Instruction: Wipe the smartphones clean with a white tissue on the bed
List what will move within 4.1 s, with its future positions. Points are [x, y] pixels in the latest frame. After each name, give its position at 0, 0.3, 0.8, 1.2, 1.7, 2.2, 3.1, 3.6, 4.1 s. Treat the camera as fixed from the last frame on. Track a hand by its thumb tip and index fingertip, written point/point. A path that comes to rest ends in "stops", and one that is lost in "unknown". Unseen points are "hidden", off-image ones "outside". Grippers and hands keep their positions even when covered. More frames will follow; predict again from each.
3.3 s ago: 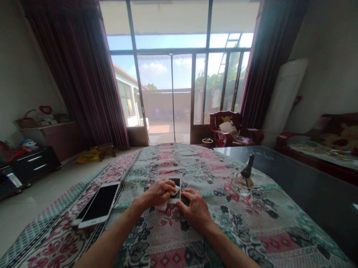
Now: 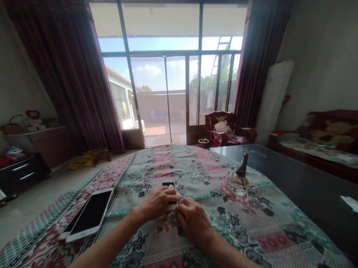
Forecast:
white tissue: hidden hidden [174, 191] [178, 196] [168, 188] [165, 187] [161, 185] [164, 186] [162, 201]

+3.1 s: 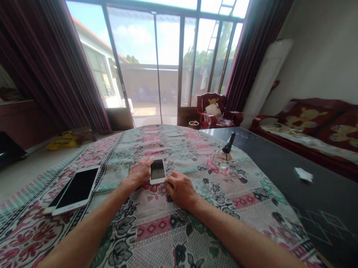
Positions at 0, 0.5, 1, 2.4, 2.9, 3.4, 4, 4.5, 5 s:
white tissue: [151, 162] [155, 163] [152, 175] hidden hidden hidden [156, 180] [139, 179] [138, 180]
left hand: [148, 165]/[154, 162] [149, 168]/[160, 163] [145, 187]/[158, 180] unknown
right hand: [167, 183]/[165, 186] [166, 183]/[164, 184] [166, 182]/[166, 185] [168, 181]/[170, 183] [171, 180]/[172, 183] [173, 180]/[172, 183] [176, 178]/[168, 175] [175, 179]/[167, 176] [163, 182]/[168, 161]

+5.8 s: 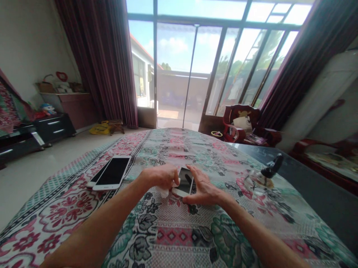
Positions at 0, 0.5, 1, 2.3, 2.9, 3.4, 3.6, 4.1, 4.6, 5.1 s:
white tissue: [164, 191] [179, 169] hidden [179, 168] [183, 173] [186, 175] [188, 176] [191, 178] [179, 167] [167, 181]
left hand: [169, 184]/[168, 189] [178, 173]/[180, 177] [180, 181]/[180, 187] [178, 175]/[179, 177] [178, 181]/[179, 184] unknown
right hand: [185, 200]/[186, 166] [185, 201]/[189, 164] stops

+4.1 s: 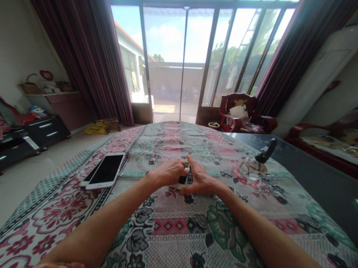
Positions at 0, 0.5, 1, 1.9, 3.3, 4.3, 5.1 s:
small white smartphone: [182, 176] [179, 173] [179, 170] [177, 178] [175, 182] [172, 174] [183, 182]
white tissue: [186, 169] [175, 160] [162, 175] [168, 167] [179, 173] [197, 166] [189, 169]
left hand: [180, 176]/[180, 179] [172, 162]/[175, 164] [165, 171]/[174, 169] [171, 163]/[177, 154] [166, 162]/[169, 163] [173, 167]/[181, 161] [184, 174]/[190, 171]
right hand: [181, 193]/[186, 154] [181, 192]/[183, 155] [179, 190]/[185, 155] [184, 185]/[176, 162] [185, 174]/[181, 172] [201, 166]/[198, 162] [193, 167]/[187, 163]

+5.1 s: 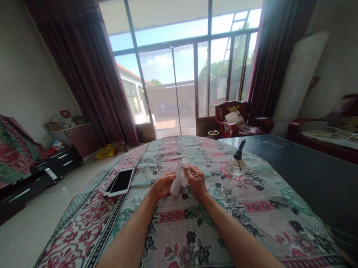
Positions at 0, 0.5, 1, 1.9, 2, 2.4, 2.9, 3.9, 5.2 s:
small white smartphone: [177, 182] [180, 173] [179, 173] [173, 168] [171, 166] [173, 168] [180, 181] [171, 177] [173, 172]
white tissue: [182, 172] [183, 175] [182, 175] [181, 172] [177, 176] [188, 169] [190, 169] [173, 174] [187, 171]
left hand: [177, 175]/[183, 173] [180, 176]/[180, 165] [181, 175]/[180, 165] [173, 167]/[175, 162] [173, 167]/[173, 161] [177, 175]/[175, 162] [175, 193]/[176, 176] [174, 186]/[174, 171] [170, 179]/[166, 169]
right hand: [185, 170]/[181, 167] [184, 169]/[180, 169] [184, 169]/[180, 170] [182, 168]/[180, 167] [177, 172]/[175, 170] [190, 167]/[187, 165] [193, 168]/[188, 164] [175, 180]/[170, 179] [188, 174]/[186, 174]

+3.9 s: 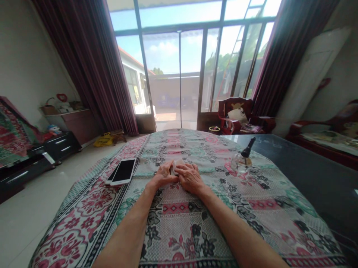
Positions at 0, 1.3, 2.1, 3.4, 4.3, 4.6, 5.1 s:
small white smartphone: [175, 170] [176, 165] [183, 160] [190, 161] [206, 161] [217, 165] [217, 164]
white tissue: [177, 167] [192, 166] [190, 176] hidden [188, 182] [188, 182] [189, 185]
left hand: [177, 179]/[177, 164] [174, 172]/[169, 162] [179, 164]/[176, 160] unknown
right hand: [179, 174]/[173, 173] [193, 169]/[190, 168] [193, 165]/[191, 165] [188, 167]/[197, 158] [206, 167]/[213, 161] [215, 173]/[223, 166] [216, 172]/[222, 166]

